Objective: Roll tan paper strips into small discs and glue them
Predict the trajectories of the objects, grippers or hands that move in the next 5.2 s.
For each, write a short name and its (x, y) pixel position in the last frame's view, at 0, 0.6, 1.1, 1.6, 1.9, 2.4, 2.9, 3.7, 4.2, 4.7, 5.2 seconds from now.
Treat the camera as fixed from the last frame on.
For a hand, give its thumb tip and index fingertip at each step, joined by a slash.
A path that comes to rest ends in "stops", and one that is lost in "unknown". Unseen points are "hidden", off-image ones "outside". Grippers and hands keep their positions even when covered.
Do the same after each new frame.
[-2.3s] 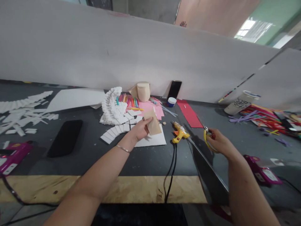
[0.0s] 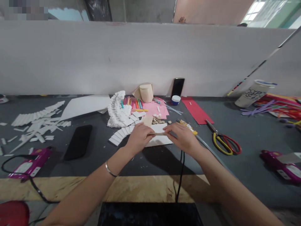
tan paper strip: (159, 134) (154, 141) stops
left hand: (155, 136)/(156, 135) (144, 142)/(149, 141) (144, 143)/(146, 144) (144, 141)/(144, 142) (144, 140)/(142, 143) (144, 139)/(142, 142) (144, 139)/(142, 142) (144, 140)/(141, 142) (148, 145)/(156, 142) (147, 147)/(154, 143) (147, 146)/(146, 143)
right hand: (167, 133)/(166, 135) (167, 142)/(162, 141) (168, 142)/(165, 143) (167, 141)/(167, 142) (167, 141)/(169, 142) (167, 140)/(170, 144) (167, 140)/(170, 143) (167, 140)/(169, 139) (168, 139)/(168, 135) (153, 162)/(155, 141) (166, 146)/(163, 140)

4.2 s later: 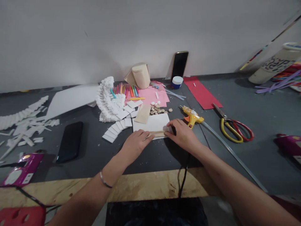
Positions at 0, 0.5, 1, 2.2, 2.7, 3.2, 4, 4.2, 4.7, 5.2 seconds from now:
tan paper strip: (156, 134) (152, 136) (153, 134) (151, 129) (152, 135) (153, 135) (156, 135) (155, 135) (152, 136) (155, 138)
left hand: (145, 140)/(154, 136) (145, 142)/(152, 137) (145, 142)/(143, 138) (145, 131)/(145, 131) (143, 137)/(143, 138) (141, 134)/(140, 137) (149, 141)/(154, 135) (149, 142)/(152, 137) (139, 142)/(141, 137) (145, 142)/(142, 142)
right hand: (167, 131)/(168, 126) (152, 158)/(153, 135) (166, 140)/(162, 133) (164, 129)/(160, 131) (164, 135)/(162, 136) (164, 133)/(168, 133) (164, 131)/(164, 128) (153, 149)/(153, 132) (168, 141)/(164, 135) (169, 137)/(169, 138)

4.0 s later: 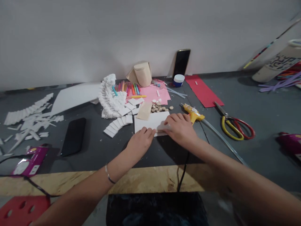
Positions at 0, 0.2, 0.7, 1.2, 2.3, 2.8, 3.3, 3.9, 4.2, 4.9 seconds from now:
tan paper strip: (157, 132) (155, 132) (152, 132) (155, 135) (152, 132) stops
left hand: (149, 137)/(155, 132) (150, 139)/(153, 133) (139, 138)/(142, 133) (146, 138)/(143, 138) (146, 131)/(146, 132) (145, 130)/(145, 132) (144, 130)/(144, 131) (145, 133)/(148, 131) (142, 133)/(146, 132) (146, 137)/(148, 133)
right hand: (165, 128)/(164, 125) (153, 144)/(153, 128) (168, 137)/(164, 131) (169, 133)/(169, 135) (159, 129)/(162, 134) (161, 129)/(160, 130) (160, 128)/(160, 130) (162, 131)/(156, 131) stops

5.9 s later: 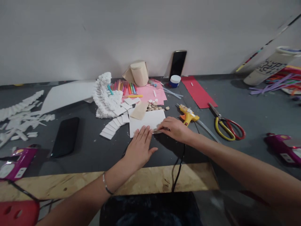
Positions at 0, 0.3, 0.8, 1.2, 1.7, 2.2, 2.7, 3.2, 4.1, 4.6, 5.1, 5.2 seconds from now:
tan paper strip: (155, 132) (155, 132) (156, 131) (153, 132) (156, 128) (154, 126) (156, 123) (155, 124) (157, 123) stops
left hand: (156, 148)/(152, 131) (156, 147)/(153, 131) (156, 147)/(154, 131) (155, 145)/(153, 131) (153, 128)/(154, 134) (153, 125)/(153, 132) (147, 126)/(151, 131) (151, 130)/(150, 123) (147, 130)/(150, 127) (147, 129)/(146, 130) stops
right hand: (160, 129)/(158, 130) (161, 131)/(159, 132) (165, 124)/(162, 125) (160, 130)/(161, 130) (161, 124)/(162, 126) (155, 123)/(155, 126) (159, 119)/(162, 126) (162, 119)/(166, 127) (162, 119)/(164, 126) (164, 118)/(165, 121) (173, 111)/(174, 114) (175, 111)/(176, 115)

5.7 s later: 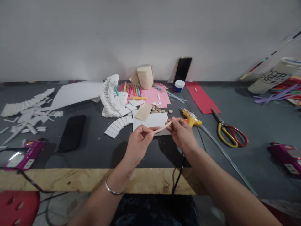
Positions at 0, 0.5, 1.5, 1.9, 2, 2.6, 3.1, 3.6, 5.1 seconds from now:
tan paper strip: (162, 129) (155, 134) (158, 137) (156, 136) (156, 136) (155, 130) (153, 131) (153, 129) (151, 139)
left hand: (155, 131)/(152, 134) (147, 133)/(144, 135) (151, 132)/(149, 134) (149, 132)/(145, 133) (148, 131)/(144, 132) (143, 130)/(146, 128) (144, 130)/(140, 133) (143, 132)/(141, 134) (144, 137)/(138, 138)
right hand: (172, 117)/(173, 122) (171, 117)/(167, 122) (162, 131)/(156, 139) (161, 139)/(155, 139) (161, 143)/(154, 135) (166, 128)/(161, 126) (164, 129)/(158, 127) (167, 126)/(169, 127) (164, 140)/(155, 139)

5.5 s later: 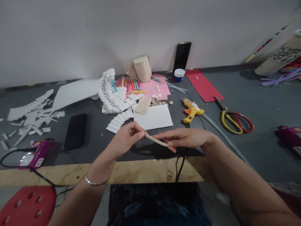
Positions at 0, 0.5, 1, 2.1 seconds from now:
tan paper strip: (156, 141) (157, 143) (155, 136) (151, 132)
right hand: (167, 146)/(151, 138) (168, 149)/(151, 137) (166, 141)/(154, 140) (163, 132)/(157, 134)

